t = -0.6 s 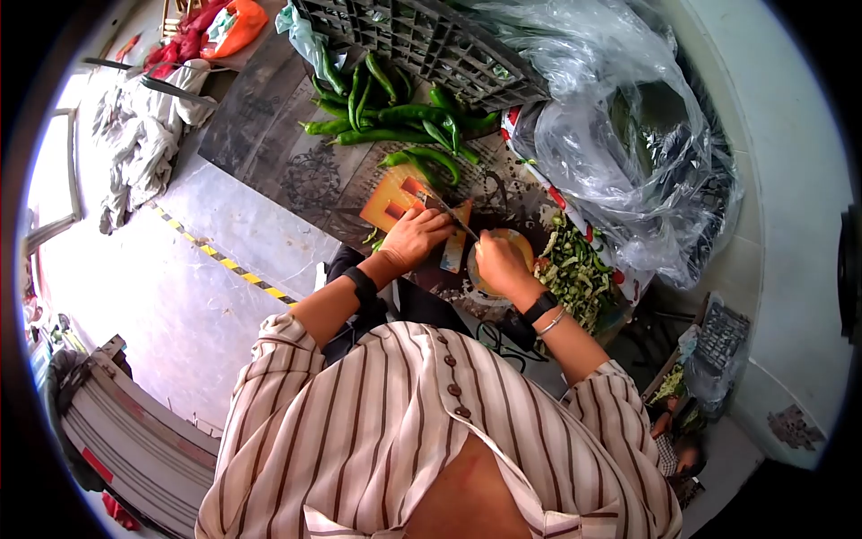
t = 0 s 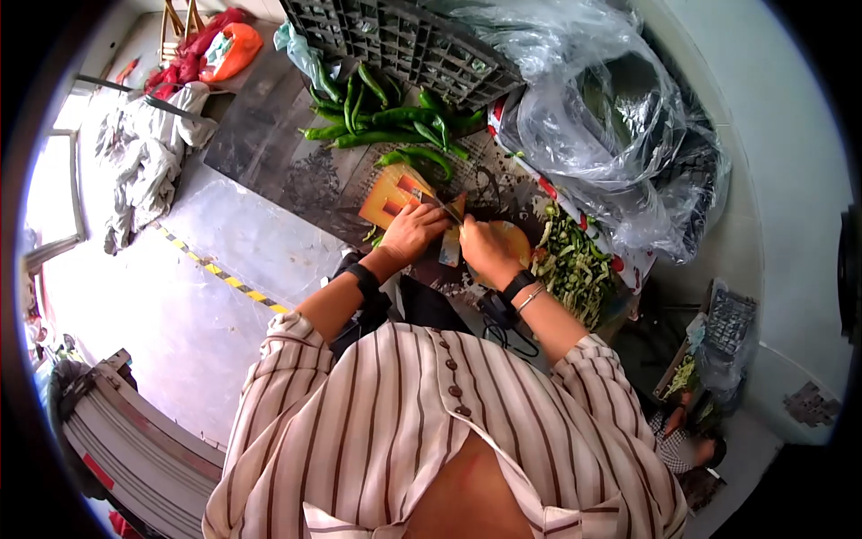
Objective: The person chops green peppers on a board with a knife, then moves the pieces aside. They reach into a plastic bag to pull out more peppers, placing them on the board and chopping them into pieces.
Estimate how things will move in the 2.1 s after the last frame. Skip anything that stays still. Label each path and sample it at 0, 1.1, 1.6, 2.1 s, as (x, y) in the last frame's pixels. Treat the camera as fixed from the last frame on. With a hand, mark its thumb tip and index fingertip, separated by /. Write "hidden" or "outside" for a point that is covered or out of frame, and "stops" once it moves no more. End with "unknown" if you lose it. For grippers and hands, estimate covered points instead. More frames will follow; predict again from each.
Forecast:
metal kitchen knife: (443, 206) (433, 195) (480, 201) (469, 200)
left hand: (436, 230)/(449, 218) (437, 230)/(441, 221) (447, 214)/(461, 199) (448, 209)/(456, 202)
right hand: (463, 226)/(469, 228) (454, 217)/(460, 221) (492, 233)/(499, 236) (483, 232)/(491, 235)

